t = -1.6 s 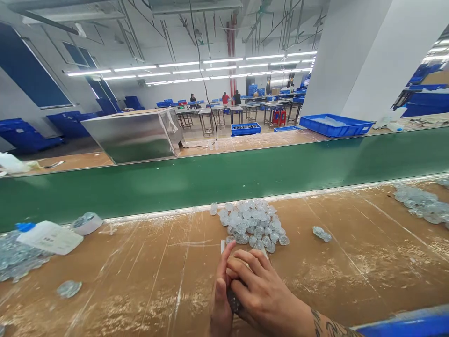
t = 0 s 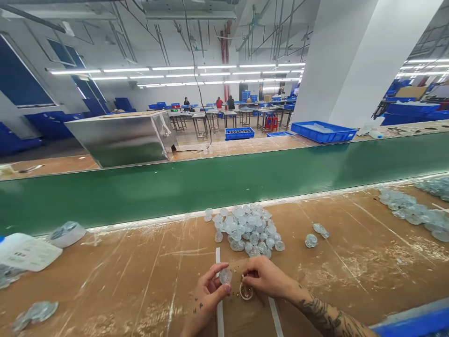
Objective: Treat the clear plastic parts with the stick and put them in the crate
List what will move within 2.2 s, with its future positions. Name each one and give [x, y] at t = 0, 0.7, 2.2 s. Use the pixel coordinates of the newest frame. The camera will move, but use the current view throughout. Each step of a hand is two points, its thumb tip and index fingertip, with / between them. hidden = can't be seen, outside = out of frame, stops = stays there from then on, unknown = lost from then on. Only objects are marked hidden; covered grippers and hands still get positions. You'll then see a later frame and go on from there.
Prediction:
clear round plastic part: [225, 276] [241, 287] [244, 293]
left hand: [229, 284]/[228, 266] [244, 296]/[239, 275] [242, 305]/[240, 283]
right hand: [253, 277]/[242, 282] [258, 259]/[263, 282] [256, 262]/[262, 285]

